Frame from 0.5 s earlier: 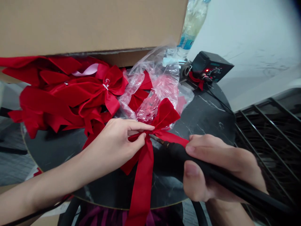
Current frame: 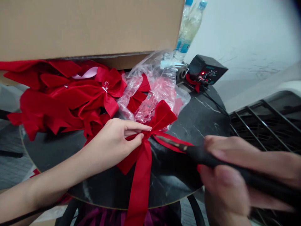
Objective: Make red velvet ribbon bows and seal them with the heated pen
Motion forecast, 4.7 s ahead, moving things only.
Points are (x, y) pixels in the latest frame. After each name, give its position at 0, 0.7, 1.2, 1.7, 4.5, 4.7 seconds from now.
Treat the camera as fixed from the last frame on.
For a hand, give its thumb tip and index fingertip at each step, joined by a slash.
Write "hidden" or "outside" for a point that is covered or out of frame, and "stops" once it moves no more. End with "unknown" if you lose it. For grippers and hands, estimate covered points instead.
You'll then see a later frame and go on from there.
black heated pen: (221, 166) (208, 71) (197, 72) (193, 73) stops
large red velvet bow: (149, 134) (148, 131) (149, 133) (155, 135) hidden hidden
left hand: (146, 136)/(153, 129) (146, 134)/(150, 128) (147, 135)/(152, 130) (152, 139)/(150, 124) unknown
right hand: (206, 154)/(211, 149) (216, 64)/(220, 68) (186, 70)/(189, 70) (186, 71)/(184, 72) unknown

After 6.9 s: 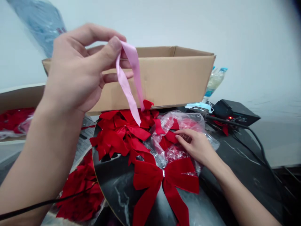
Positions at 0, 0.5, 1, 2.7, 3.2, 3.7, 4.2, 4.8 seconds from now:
large red velvet bow: (163, 175) (163, 175) (163, 175) (163, 175) (163, 175) (163, 175) (165, 178) (164, 159)
pink satin ribbon: (129, 56) (112, 22) hidden (227, 103) outside (190, 33) hidden hidden
short red velvet strip: (168, 139) (168, 139) hidden hidden hidden hidden (168, 138) (180, 137)

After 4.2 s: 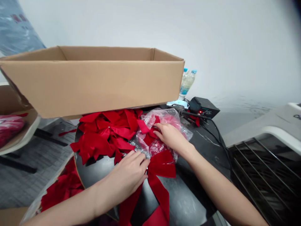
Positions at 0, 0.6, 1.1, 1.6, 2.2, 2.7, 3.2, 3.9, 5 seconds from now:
large red velvet bow: (150, 169) (148, 153) (148, 153) (148, 153) (148, 153) (148, 153) (148, 153) (154, 155) (168, 150)
short red velvet strip: (151, 135) (159, 132) (156, 133) (168, 125) (163, 129) (163, 133) (163, 135) (161, 165) (168, 148)
left hand: (146, 177)/(149, 168) (159, 146)/(158, 138) (159, 139)/(152, 138) (169, 134)/(166, 114) (161, 134)/(160, 124) (163, 134)/(162, 124) (164, 136)/(163, 125) (160, 159)/(156, 155) (169, 154)/(171, 155)
right hand: (156, 132)/(153, 128) (171, 127)/(166, 124) (163, 133)/(161, 126) (174, 127)/(174, 124) (167, 132)/(168, 124) (164, 136)/(163, 131) (165, 136)/(163, 135) (169, 172)/(168, 173) (171, 153)/(169, 156)

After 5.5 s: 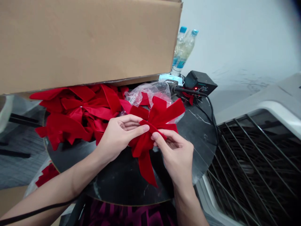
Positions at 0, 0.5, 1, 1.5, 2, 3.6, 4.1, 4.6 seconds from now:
large red velvet bow: (151, 127) (152, 128) (152, 128) (152, 128) (152, 129) (153, 151) (149, 136) (150, 135)
short red velvet strip: (151, 127) (153, 129) (153, 128) (152, 128) (152, 129) (157, 136) stops
left hand: (149, 133)/(145, 122) (149, 132)/(146, 123) (152, 130)/(148, 125) (150, 130)/(147, 125) (149, 131)/(146, 125) (152, 142)/(149, 151) (150, 139)/(144, 134) (151, 142)/(144, 134)
right hand: (154, 133)/(155, 132) (156, 134)/(157, 134) (155, 133)/(156, 132) (155, 133)/(157, 135) (155, 134)/(158, 137) unknown

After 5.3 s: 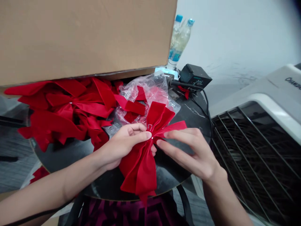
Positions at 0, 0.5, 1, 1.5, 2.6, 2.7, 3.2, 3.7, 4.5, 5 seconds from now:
black heated pen: (183, 85) (183, 85) (183, 85) (183, 85) (183, 85) (183, 85) (183, 85) (183, 85) (184, 85) (217, 112)
large red velvet bow: (152, 137) (153, 140) (149, 144) (149, 142) (151, 137) (151, 134) (147, 131) (149, 130) (150, 130) (147, 132)
left hand: (153, 133)/(148, 136) (155, 139)/(146, 128) (155, 147)/(144, 130) (153, 147)/(147, 128) (153, 137)/(149, 123) (152, 133)/(146, 121) (147, 130)/(143, 116) (150, 132)/(148, 129) (150, 131)/(151, 126) (148, 133)/(150, 129)
right hand: (168, 148)/(161, 142) (169, 148)/(156, 146) (159, 145)/(155, 146) (153, 139)/(149, 142) (164, 142)/(159, 138) (164, 142)/(160, 136) (149, 141)/(146, 142) (150, 131)/(150, 132) (172, 83)/(175, 82) (216, 107)/(216, 108)

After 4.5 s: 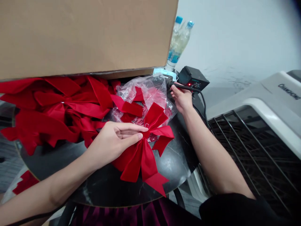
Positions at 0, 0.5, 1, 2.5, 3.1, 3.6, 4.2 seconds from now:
black heated pen: (182, 87) (215, 116) (186, 166) (178, 170) (174, 169) (180, 111) (183, 85)
left hand: (147, 134)/(149, 129) (145, 136)/(147, 131) (144, 140)/(148, 133) (143, 141)/(148, 134) stops
right hand: (170, 85)/(173, 84) (213, 111)/(214, 112) (175, 157)/(178, 155) (168, 161)/(171, 161) (164, 161)/(168, 158) unknown

